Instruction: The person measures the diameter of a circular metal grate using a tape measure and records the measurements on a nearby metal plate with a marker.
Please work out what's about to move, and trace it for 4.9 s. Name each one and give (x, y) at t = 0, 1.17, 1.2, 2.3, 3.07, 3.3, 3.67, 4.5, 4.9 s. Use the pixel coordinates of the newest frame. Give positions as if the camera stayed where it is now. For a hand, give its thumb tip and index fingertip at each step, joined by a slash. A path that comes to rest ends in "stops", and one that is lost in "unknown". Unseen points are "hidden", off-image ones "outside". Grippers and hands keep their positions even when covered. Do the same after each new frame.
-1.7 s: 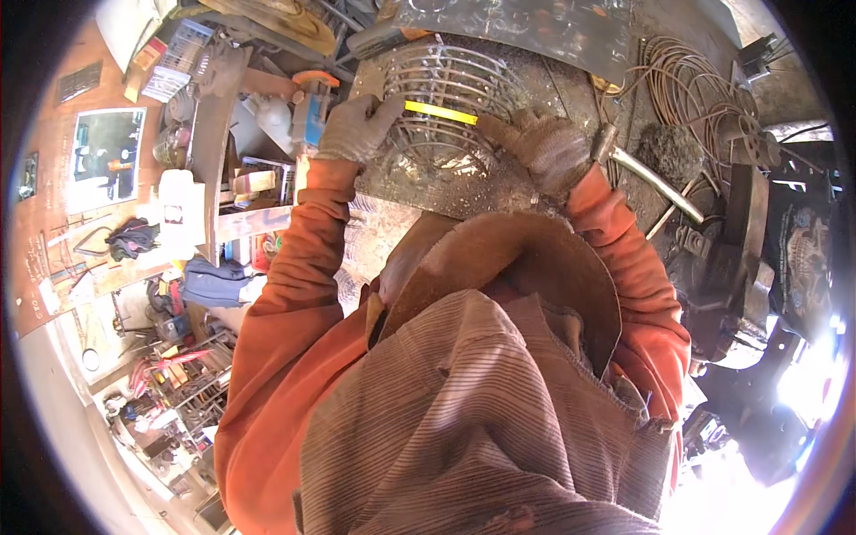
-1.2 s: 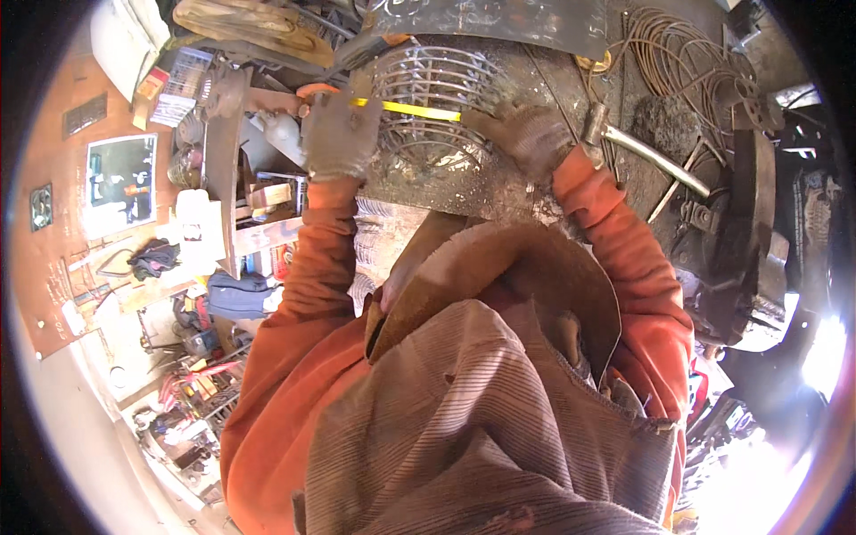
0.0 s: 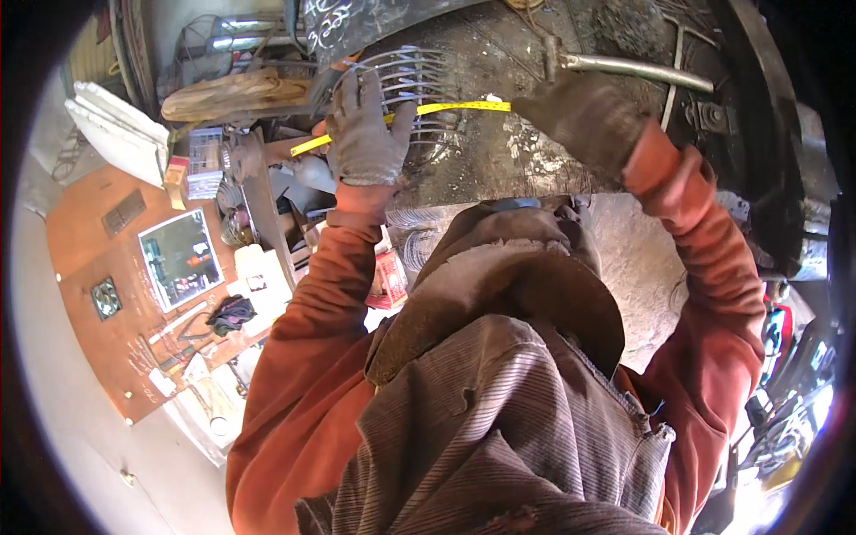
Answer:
yellow tape measure: (441, 107) (469, 111) (469, 111) (470, 115) (410, 121) (389, 117) (307, 118) stops
small white chalk marker: (494, 99) (494, 99) (494, 99) hidden hidden hidden (548, 63) (527, 44) (525, 72)
left hand: (410, 108)/(372, 74) (416, 130)/(437, 124) (416, 131)/(437, 125) (424, 127)/(437, 122) (463, 127)/(473, 111) (476, 121)/(488, 108) (465, 142)/(470, 114) (323, 112)/(316, 106) (357, 129)/(349, 122)
right hand: (546, 115)/(514, 100) (517, 126)/(503, 110) (518, 128)/(503, 111) (507, 127)/(506, 118) (549, 47)/(559, 55) (547, 30)/(538, 21) (554, 49)/(558, 53) (526, 52)/(529, 37) (526, 79)/(528, 60)

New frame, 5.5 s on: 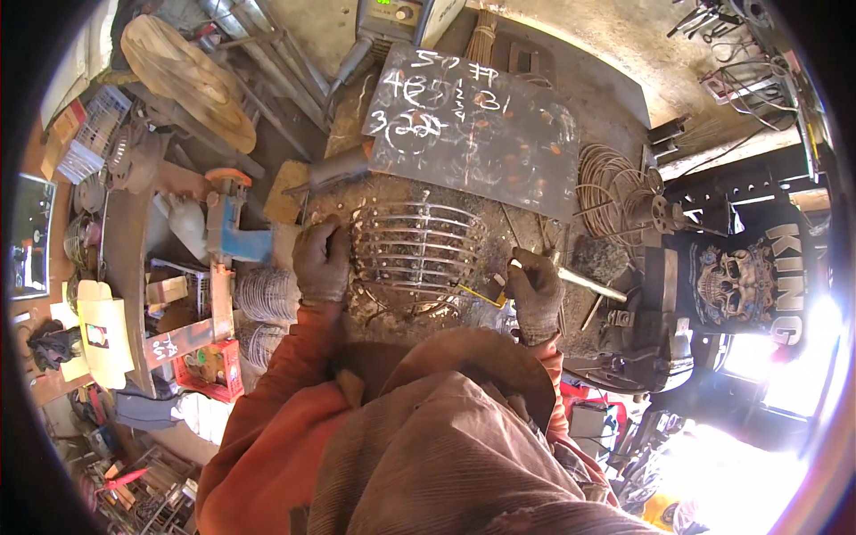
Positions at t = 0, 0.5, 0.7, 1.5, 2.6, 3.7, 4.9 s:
yellow tape measure: (492, 290) (492, 290) (492, 290) (492, 290) (492, 290) (480, 326) (434, 368)
small white chalk marker: (516, 263) (514, 262) (511, 261) (504, 270) (513, 278) (498, 275) (494, 285)
left hand: (340, 232)/(335, 219) (343, 232)/(339, 221) (343, 231)/(339, 221) (343, 227)/(337, 217) (331, 224)/(327, 210) (366, 294)/(366, 285) (409, 326)/(422, 301)
right hand: (513, 269)/(517, 254) (514, 264)/(516, 250) (509, 266)/(512, 251) (502, 279)/(498, 266) (507, 285)/(509, 267) (503, 307)/(494, 289) (478, 357)/(466, 349)

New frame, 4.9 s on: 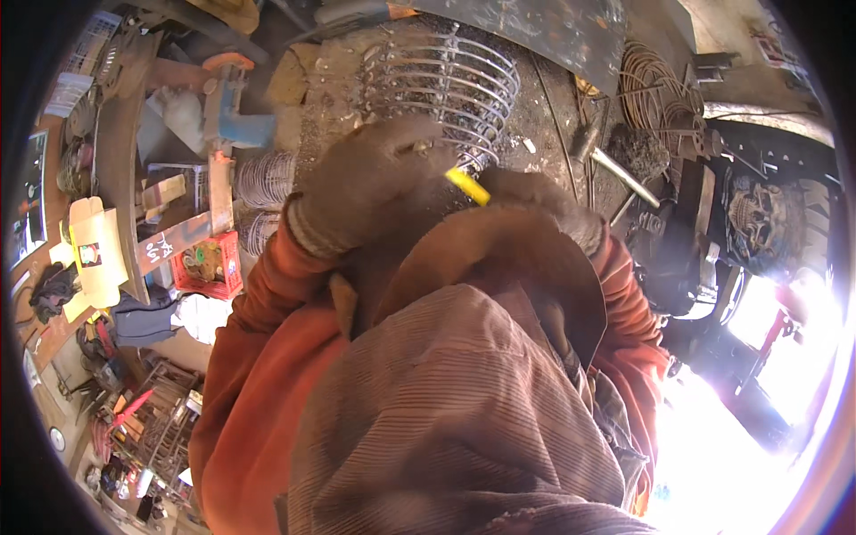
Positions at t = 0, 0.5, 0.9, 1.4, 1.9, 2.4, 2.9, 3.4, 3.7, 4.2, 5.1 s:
yellow tape measure: (468, 187) (502, 113) (543, 81) (521, 59) (504, 72) (539, 89) (546, 125) (525, 151) (522, 149) (497, 164) (439, 121)
left hand: (424, 173)/(443, 142) (363, 105)/(365, 101) (364, 109)/(364, 103) (369, 122)/(367, 113) (365, 122)/(360, 113) (372, 125)/(367, 124) (374, 116)/(362, 121) (388, 100)/(356, 125) (385, 99)/(350, 125) (334, 92)/(326, 83) (354, 100)/(338, 96)
right hand: (505, 223)/(490, 213) (544, 126)/(548, 130) (473, 66)/(495, 60) (443, 47)/(461, 44) (432, 63)/(444, 57) (488, 82)/(480, 72) (490, 108)/(500, 114) (492, 138)/(479, 128) (487, 128)/(479, 115) (492, 135)/(494, 133) (481, 129)/(485, 135)

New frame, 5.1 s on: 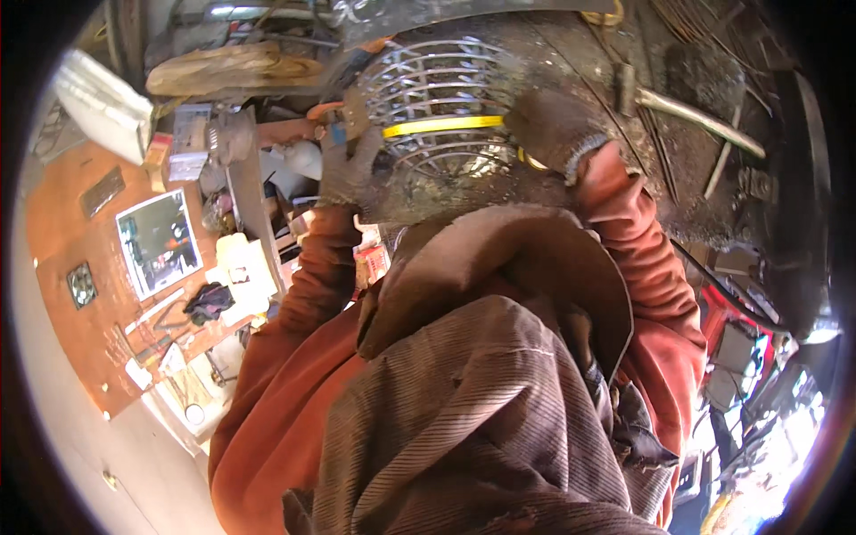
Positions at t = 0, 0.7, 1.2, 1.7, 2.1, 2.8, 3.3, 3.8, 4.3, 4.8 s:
yellow tape measure: (461, 123) (451, 119) (453, 126) (452, 121) (448, 121) (453, 127) (458, 128) (452, 126) (444, 121) (445, 121)
left hand: (379, 132)/(374, 129) (400, 136)/(391, 143) (400, 133)/(390, 144) (398, 125)/(390, 131) (391, 125)/(380, 130) (394, 130)/(386, 140) (405, 133)/(390, 130) (396, 128)/(389, 131) (381, 123)/(381, 136) (381, 122)/(378, 132)
right hand: (506, 115)/(524, 119) (505, 118)/(523, 117) (497, 123)/(516, 122) (495, 118)/(521, 119) (510, 115)/(522, 118) (530, 127)/(531, 129) (534, 117)/(535, 117) (506, 113)/(509, 109) (497, 125)/(491, 119) (486, 110)/(482, 102)

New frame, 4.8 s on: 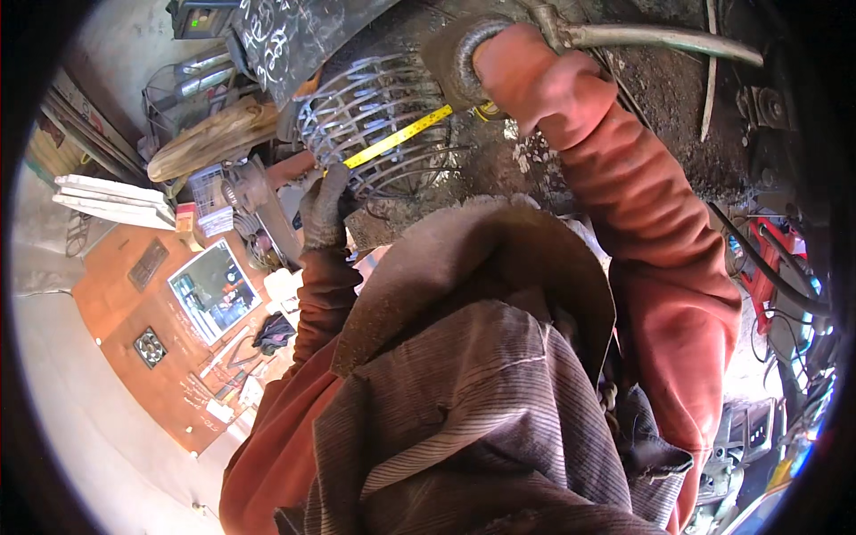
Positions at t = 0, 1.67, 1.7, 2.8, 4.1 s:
yellow tape measure: (396, 138) (403, 142) (403, 142) (443, 135) (479, 130)
small white chalk marker: hidden hidden hidden (480, 74) outside
left hand: (333, 164)/(343, 167) (356, 166)/(357, 170) (355, 164)/(358, 167) (385, 178)/(363, 166) (381, 209)/(364, 192)
right hand: (431, 111)/(426, 104) (483, 99)/(480, 88) (482, 99)/(480, 87) (492, 96)/(490, 52) outside

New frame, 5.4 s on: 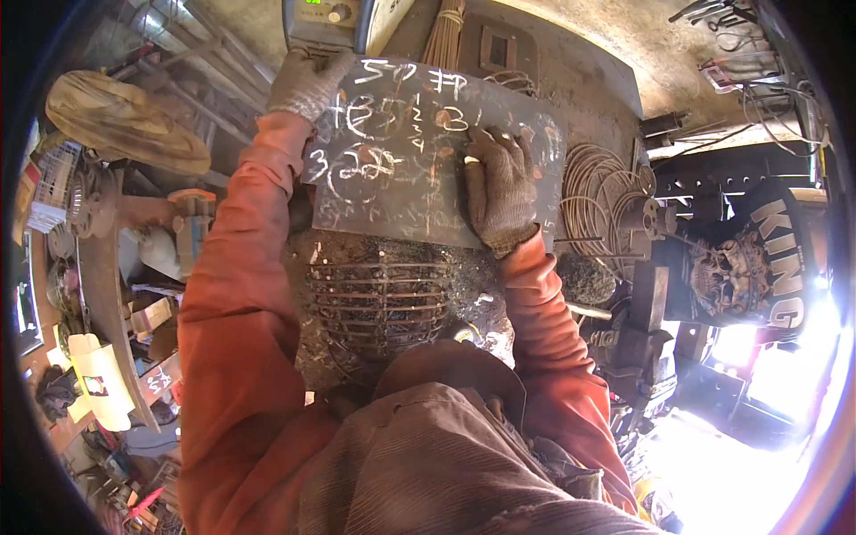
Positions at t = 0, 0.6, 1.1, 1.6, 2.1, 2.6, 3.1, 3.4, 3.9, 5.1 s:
small white chalk marker: (471, 159) (524, 159) (502, 135) (482, 136) (477, 147) (507, 187) (499, 128) (491, 119) (445, 159) (469, 99)
left hand: (353, 59)/(337, 61) (349, 52)/(347, 55) (355, 59)/(347, 54) (360, 66)/(350, 58) (363, 61)/(359, 60) (351, 61)/(345, 50) (349, 79)/(356, 83) (345, 84)/(351, 85) (347, 87)/(352, 91) (354, 91)/(358, 93)
right hand: (473, 163)/(474, 141) (524, 165)/(527, 147) (505, 136)/(504, 123) (483, 137)/(485, 118) (479, 149)/(481, 123) (513, 192)/(508, 177) (500, 133)/(501, 126) (491, 124)/(492, 113) (448, 153)/(449, 120) (470, 103)/(470, 95)

